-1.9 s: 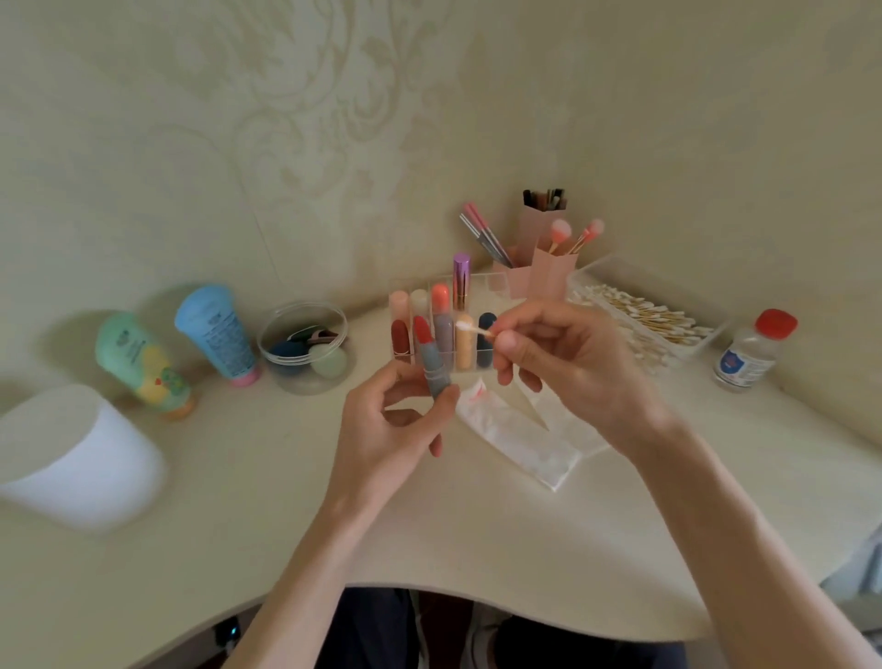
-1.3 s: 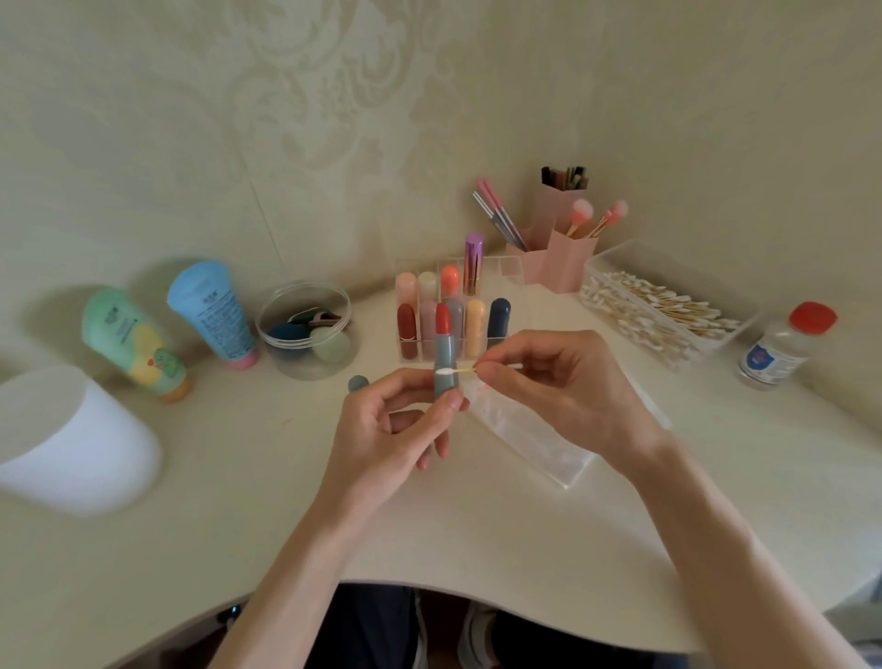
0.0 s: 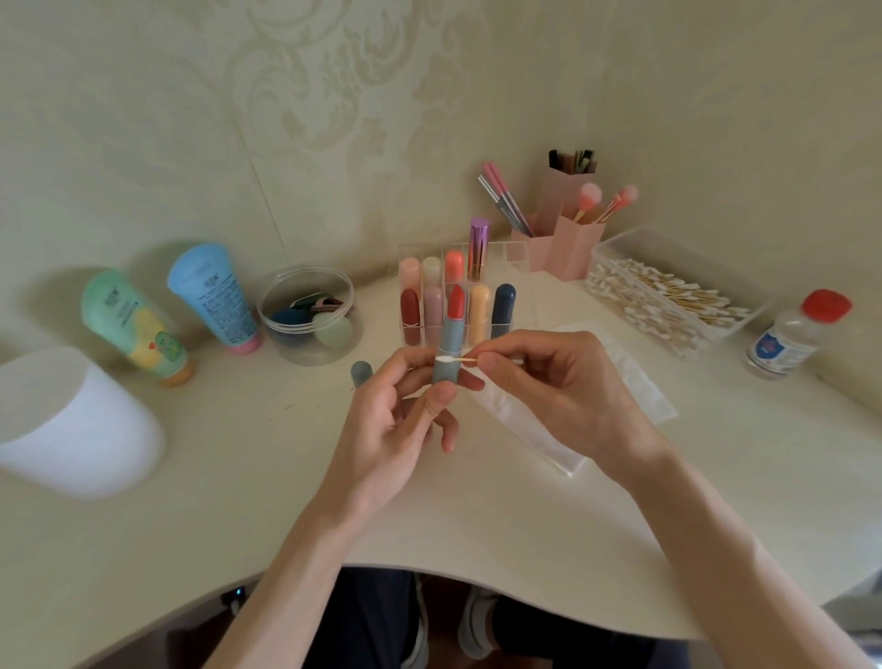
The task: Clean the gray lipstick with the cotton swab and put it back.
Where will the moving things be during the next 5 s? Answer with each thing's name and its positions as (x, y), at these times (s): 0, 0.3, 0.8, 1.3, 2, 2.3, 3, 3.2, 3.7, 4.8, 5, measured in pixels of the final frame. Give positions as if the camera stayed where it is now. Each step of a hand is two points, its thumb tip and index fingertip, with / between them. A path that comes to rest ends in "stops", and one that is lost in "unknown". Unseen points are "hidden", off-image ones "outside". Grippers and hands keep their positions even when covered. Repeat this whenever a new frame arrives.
gray lipstick tube: (451, 342) (447, 344) (441, 342) (432, 345) (436, 348) (436, 350) (438, 351) (438, 350) (439, 353) (434, 359) (435, 362)

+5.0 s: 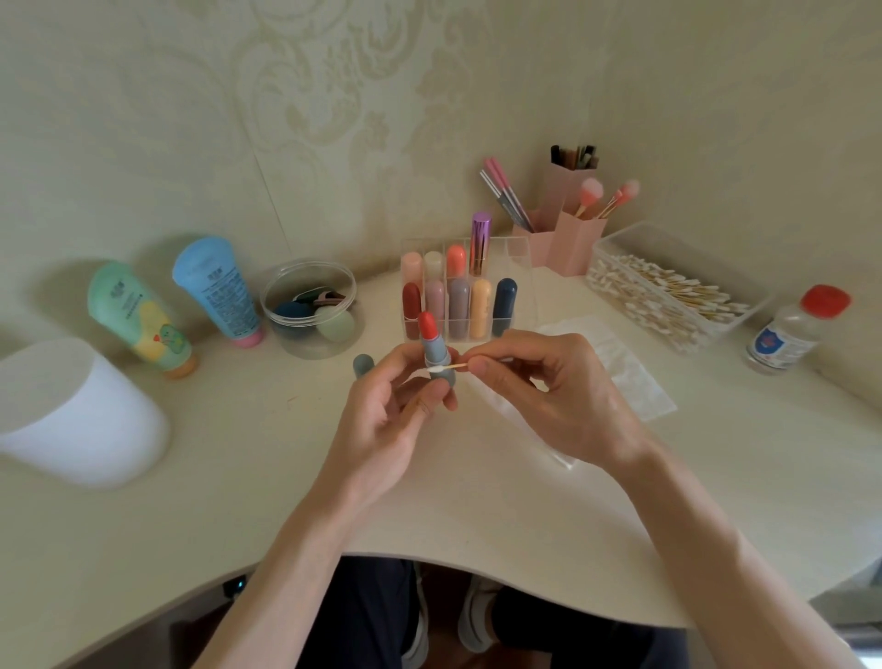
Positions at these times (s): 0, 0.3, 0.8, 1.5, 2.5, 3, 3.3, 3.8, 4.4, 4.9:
gray lipstick tube: (437, 355) (433, 356) (440, 348) (435, 348) (429, 350) (430, 347) (441, 348) (446, 334) stops
cotton swab: (464, 366) (460, 369) (464, 364) (467, 362) (473, 360) (484, 348) (523, 319) (541, 311) (539, 312) (536, 304)
left hand: (446, 382)/(452, 358) (460, 389)/(461, 365) (445, 383)/(445, 360) (448, 375)/(456, 357) (450, 385)/(440, 363) (443, 382)/(439, 363) (447, 378)/(439, 356) (457, 353)/(447, 336) (457, 350)/(427, 323) (373, 361)/(350, 332)
right hand: (477, 363)/(459, 360) (475, 366)/(459, 365) (479, 363)/(463, 361) (482, 360)/(465, 360) (487, 361)/(473, 361) (500, 349)/(488, 353) (536, 323)/(522, 322) (552, 314)/(538, 313) stops

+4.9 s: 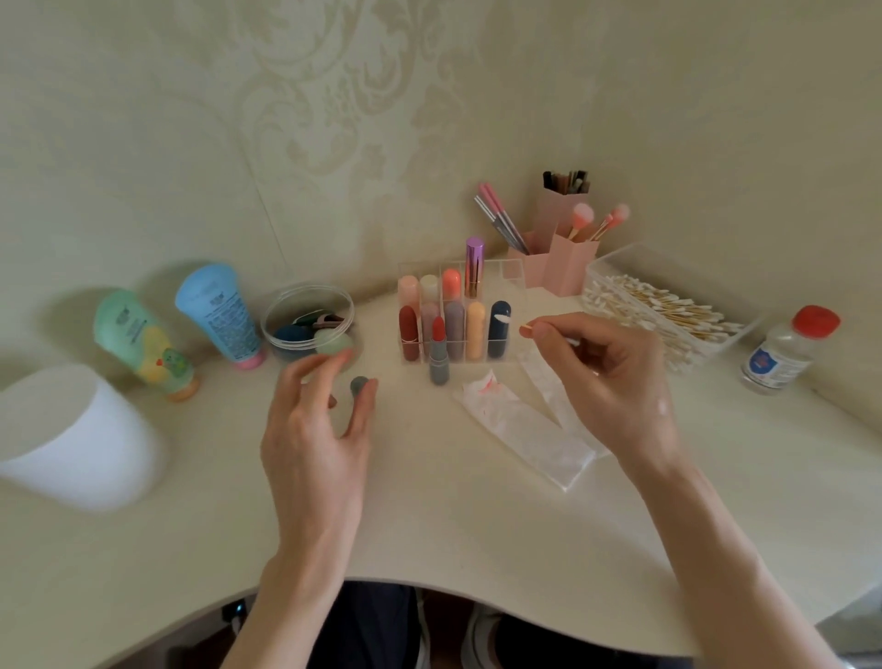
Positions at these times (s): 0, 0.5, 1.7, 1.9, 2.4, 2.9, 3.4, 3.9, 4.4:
gray lipstick cap: (360, 388) (367, 378) (390, 398) stops
cotton swab: (528, 327) (450, 377) (427, 411) (426, 416) (425, 417) (431, 405) (431, 397) (434, 402) (427, 423)
left hand: (369, 383)/(347, 356) (359, 375)/(363, 366) (383, 398)/(389, 382) (383, 399)/(389, 381) (383, 400)/(390, 379) (388, 404)/(392, 383) stops
right hand: (545, 332)/(528, 332) (474, 390)/(459, 376) (449, 408)/(442, 403) (448, 416)/(440, 412) (448, 413)/(434, 424) (455, 397)/(440, 415) (452, 393)/(446, 403) (454, 398)/(450, 404) (449, 415)/(441, 431)

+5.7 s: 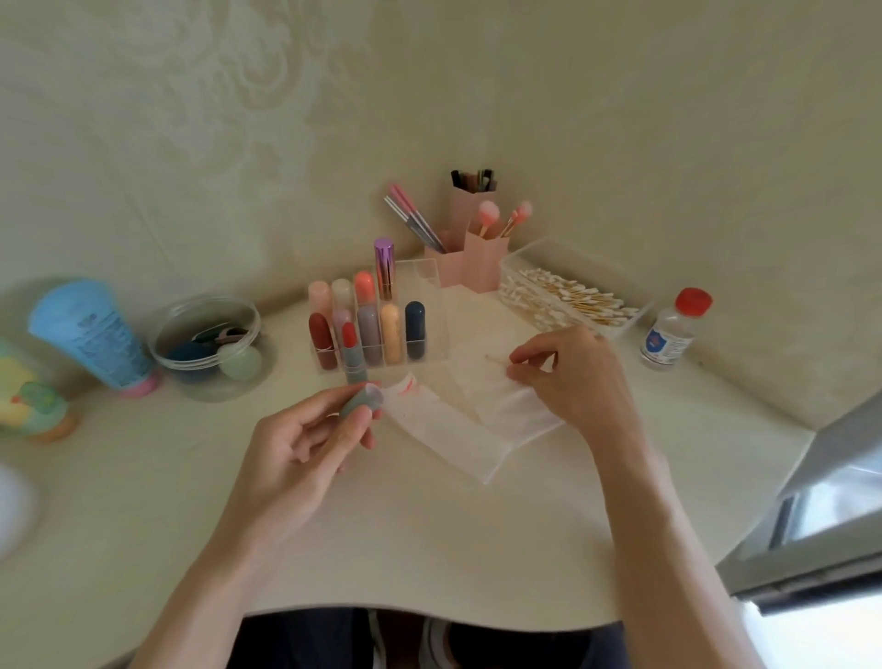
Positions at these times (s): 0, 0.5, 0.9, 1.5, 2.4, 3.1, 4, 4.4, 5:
gray lipstick tube: (354, 357) (354, 357) (353, 359) (307, 389) (299, 401) (297, 397) (324, 370) (327, 372) (326, 392)
gray lipstick cap: (362, 401) (294, 399) (268, 408) (242, 419) (211, 434) (229, 428) (252, 387) (255, 393) (276, 399)
left hand: (368, 417)/(378, 389) (312, 401)/(330, 387) (312, 405)/(308, 379) (289, 392)/(295, 361) (298, 400)/(288, 384) (287, 404)/(289, 372) (236, 380)/(246, 338) (269, 391)/(271, 379) (300, 403)/(289, 382)
right hand: (514, 366)/(511, 355) (397, 374)/(401, 356) (344, 383)/(359, 375) (326, 425)/(325, 423) (308, 428)/(321, 405) (323, 412)/(301, 392) (339, 390)/(336, 358) (351, 380)/(345, 350) (330, 401)/(331, 368)

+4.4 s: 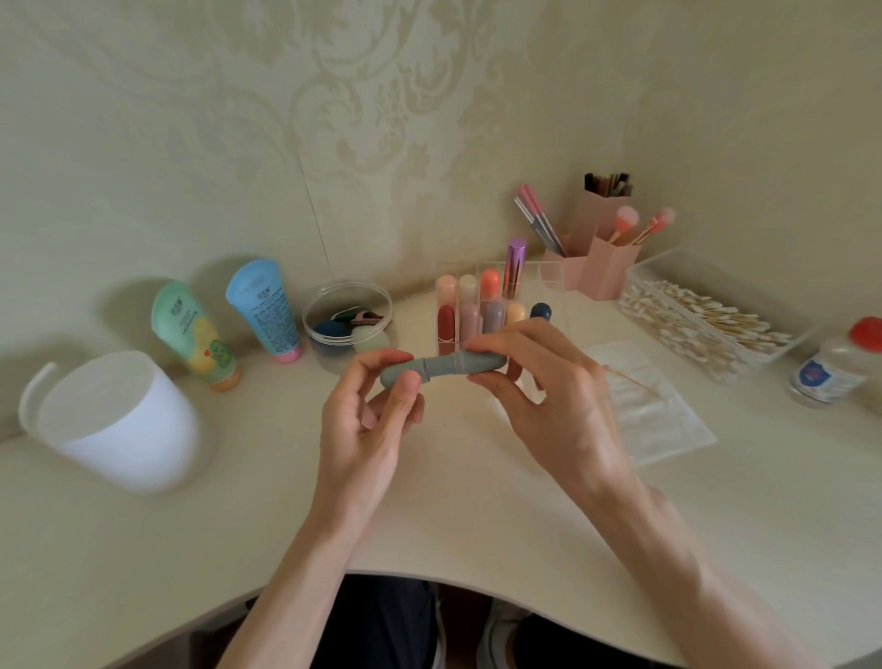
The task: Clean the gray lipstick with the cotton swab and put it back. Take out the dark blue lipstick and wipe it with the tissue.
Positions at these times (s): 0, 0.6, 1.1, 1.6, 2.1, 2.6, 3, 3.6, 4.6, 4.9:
gray lipstick tube: (463, 363) (462, 381) (496, 361) (576, 321) (557, 345) stops
gray lipstick cap: (402, 374) (418, 381) (484, 349) (591, 296) (563, 317) stops
dark blue lipstick tube: (537, 339) (537, 339) (537, 339) (537, 339) (537, 339) (566, 288) (479, 374) (513, 350) (457, 367) (458, 369)
dark blue lipstick cap: (540, 312) (540, 312) (540, 312) (540, 312) (540, 312) (579, 274) (439, 358) (396, 361) hidden hidden
left hand: (413, 374)/(412, 363) (439, 388)/(426, 368) (470, 379)/(448, 334) (467, 390)/(474, 378) (454, 391)/(470, 381) (455, 376)/(462, 363) (438, 359)/(436, 342) (387, 359)/(388, 346) (443, 367)/(447, 350) (439, 366)/(441, 349)
right hand: (481, 373)/(479, 344) (461, 390)/(465, 360) (493, 365)/(497, 336) (577, 318)/(596, 280) (559, 328)/(568, 304) (562, 297)/(574, 275) (457, 385)/(450, 331) (512, 364)/(504, 352) (472, 372)/(467, 370) (461, 391)/(466, 365)

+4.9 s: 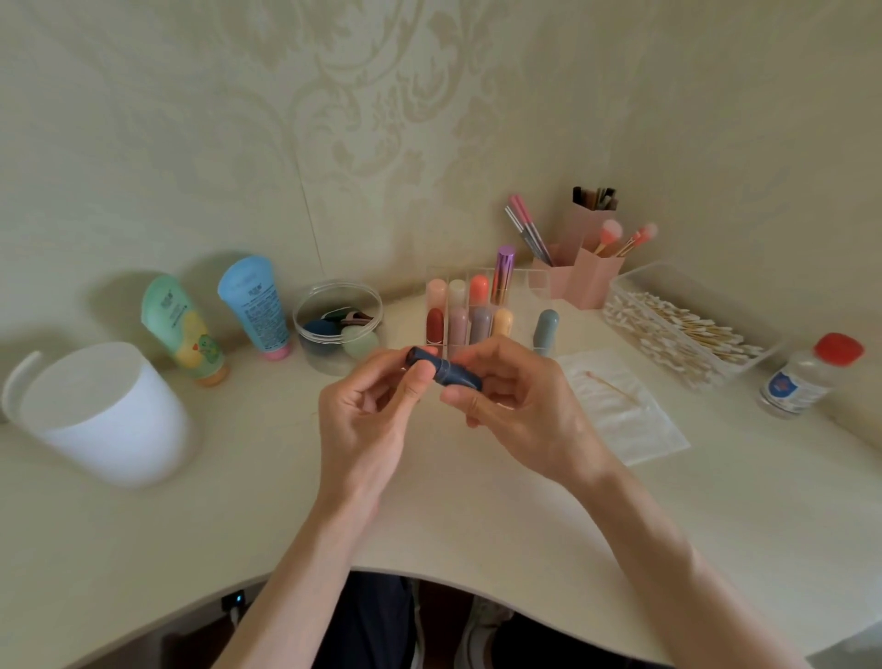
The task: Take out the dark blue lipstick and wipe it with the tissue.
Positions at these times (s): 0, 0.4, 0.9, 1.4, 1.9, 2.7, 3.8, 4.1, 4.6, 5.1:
dark blue lipstick tube: (445, 370) (442, 370) (438, 372) (434, 370) (441, 355) (433, 354) (470, 355) (464, 351) (470, 359) (477, 356)
folded lipstick-stained white tissue: (541, 440) (541, 440) (541, 440) (541, 440) (541, 440) (541, 440) (500, 402) (483, 400) (460, 380) (456, 373)
left hand: (427, 366)/(429, 350) (422, 366)/(426, 350) (420, 368)/(425, 350) (422, 370)/(427, 354) (451, 381)/(457, 359) (438, 372)/(438, 362) (458, 395)/(466, 382) (452, 390)/(462, 383) (456, 387)/(458, 389) (480, 414)/(471, 379)
right hand: (447, 392)/(454, 367) (446, 393)/(455, 365) (442, 387)/(447, 370) (453, 379)/(441, 382) (468, 367)/(449, 380) (498, 409)/(514, 391) (473, 385)/(502, 374) (471, 381)/(507, 394) (463, 380)/(462, 389) (466, 377)/(473, 380)

